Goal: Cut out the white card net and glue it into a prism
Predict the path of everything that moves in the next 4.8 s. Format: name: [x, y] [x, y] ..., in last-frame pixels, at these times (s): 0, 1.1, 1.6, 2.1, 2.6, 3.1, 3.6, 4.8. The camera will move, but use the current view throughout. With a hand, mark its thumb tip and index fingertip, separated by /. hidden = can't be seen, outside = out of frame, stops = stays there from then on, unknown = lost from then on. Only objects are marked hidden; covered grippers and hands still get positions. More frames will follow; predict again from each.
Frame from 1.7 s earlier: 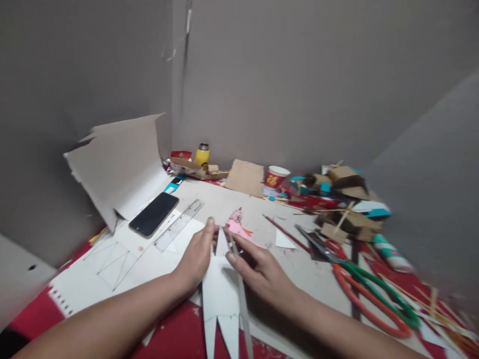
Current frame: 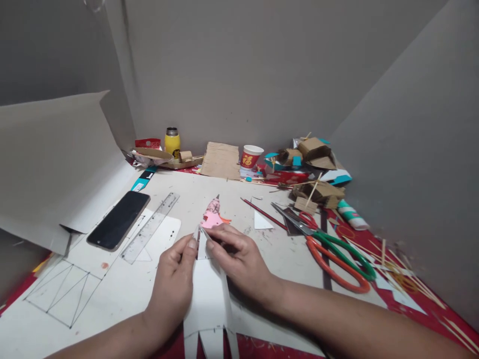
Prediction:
white card net: [207, 295] [212, 294] [212, 295] [216, 300] [217, 303] [214, 301] stops
left hand: [201, 241]/[209, 252] [207, 244]/[200, 270] [208, 242]/[206, 267] [210, 246]/[214, 234] [208, 251]/[205, 228] [207, 251]/[201, 227] [209, 247]/[214, 233] [207, 248]/[218, 241]
right hand: [210, 242]/[198, 235] [216, 239]/[219, 243] [214, 242]/[217, 247] [215, 246]/[220, 250] [217, 246]/[220, 249] [215, 246]/[219, 249] [215, 242]/[219, 247] [217, 242]/[216, 245]

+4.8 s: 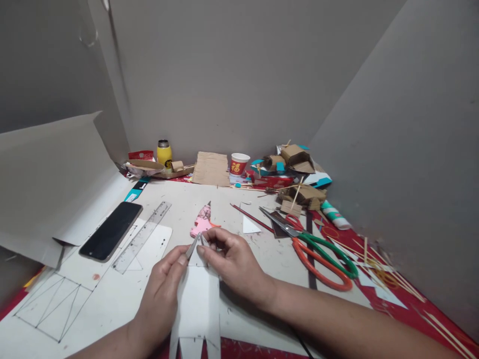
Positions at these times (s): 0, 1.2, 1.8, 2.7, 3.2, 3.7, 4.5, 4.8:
white card net: [198, 301] [197, 305] [194, 304] [197, 311] [197, 311] [200, 311] [203, 315] [202, 317]
left hand: [192, 253]/[203, 246] [197, 259]/[205, 257] [190, 252]/[194, 262] [192, 255]/[187, 278] [193, 256]/[193, 277] [196, 254]/[212, 253] [203, 262]/[217, 266] [204, 263]/[214, 279]
right hand: [201, 247]/[201, 250] [198, 248]/[191, 255] [198, 249]/[189, 250] [197, 246]/[199, 264] [195, 247]/[187, 257] [196, 247]/[186, 253] [194, 251]/[183, 252] [191, 251]/[179, 254]

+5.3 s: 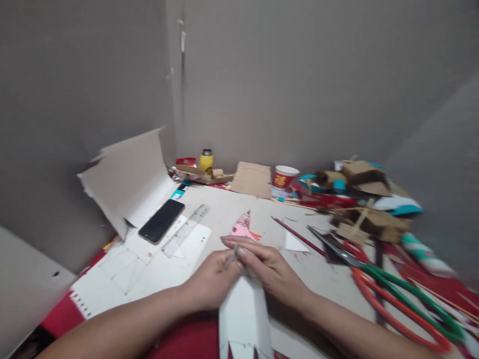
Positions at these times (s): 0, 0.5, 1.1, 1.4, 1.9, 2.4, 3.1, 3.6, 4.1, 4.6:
white card net: [244, 311] [239, 289] [240, 297] [240, 288] [235, 285] [240, 293] [243, 295] [242, 290] [242, 287] [244, 294]
left hand: [252, 261]/[256, 276] [238, 243]/[247, 248] [241, 248]/[244, 265] [236, 241]/[241, 243] [233, 238]/[242, 259] [232, 238]/[241, 233] [235, 240]/[244, 235] [239, 245]/[248, 235] [239, 249]/[248, 233] [239, 251]/[246, 235]
right hand: [239, 251]/[223, 247] [242, 257]/[238, 246] [243, 267]/[237, 266] [247, 254]/[242, 249] [240, 246]/[236, 256] [241, 249]/[231, 254] [242, 249]/[232, 253] [242, 244]/[241, 256] stops

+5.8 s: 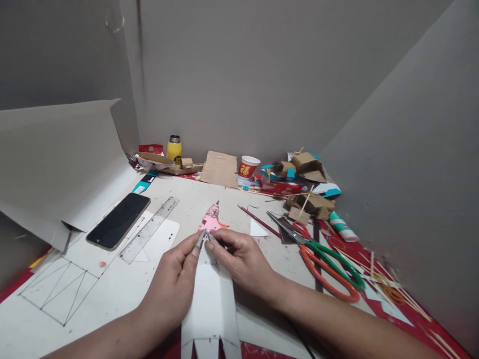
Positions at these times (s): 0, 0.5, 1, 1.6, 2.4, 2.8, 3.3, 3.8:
left hand: [203, 247]/[209, 226] [206, 245]/[213, 228] [206, 246]/[211, 228] [206, 249]/[208, 236] [204, 250]/[202, 256] [208, 251]/[205, 257] [208, 251]/[203, 261] [208, 251]/[206, 261]
right hand: [208, 243]/[206, 254] [207, 243]/[201, 250] [205, 244]/[200, 253] [207, 245]/[202, 255] [205, 245]/[200, 258] [207, 246]/[196, 257] [205, 246]/[195, 255] [204, 248]/[191, 247]

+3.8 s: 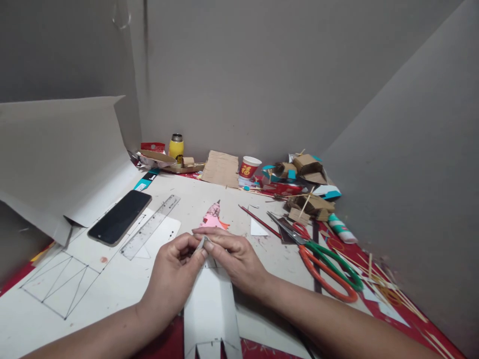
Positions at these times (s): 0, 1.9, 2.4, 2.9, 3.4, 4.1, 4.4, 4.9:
white card net: [210, 304] [175, 289] [183, 293] [198, 313] [196, 303] [194, 286] stops
pink hot glue gun: [213, 219] [284, 182] [242, 226] [224, 230] [234, 226] [234, 253] [231, 252] [230, 251]
left hand: [210, 248]/[208, 257] [188, 231]/[181, 244] [198, 236]/[190, 251] [214, 255]/[202, 271] [207, 247]/[202, 252] [195, 236]/[189, 239] stops
right hand: [206, 244]/[193, 243] [270, 193]/[254, 193] [222, 239]/[226, 248] [211, 250]/[217, 249] [218, 241]/[225, 244] [224, 265]/[222, 267] [219, 264]/[233, 274] [219, 262]/[220, 268]

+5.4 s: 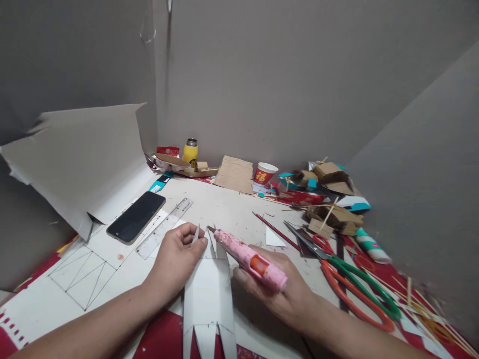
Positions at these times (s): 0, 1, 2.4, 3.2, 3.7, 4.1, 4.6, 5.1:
white card net: [209, 292] [207, 290] [208, 293] [203, 291] [214, 304] [217, 306] stops
pink hot glue gun: [248, 257] [246, 259] [246, 263] [234, 239] [234, 235] stops
left hand: [210, 239]/[206, 242] [210, 238]/[203, 241] [213, 243]/[208, 244] [212, 244]/[204, 246] [223, 256]/[217, 258] [224, 257]/[217, 259] stops
right hand: [236, 270]/[245, 279] [237, 270]/[238, 277] [235, 271]/[253, 285] [241, 251]/[247, 242] [233, 257]/[234, 265] [237, 258]/[236, 269] [236, 258]/[237, 270] [233, 259]/[235, 271]

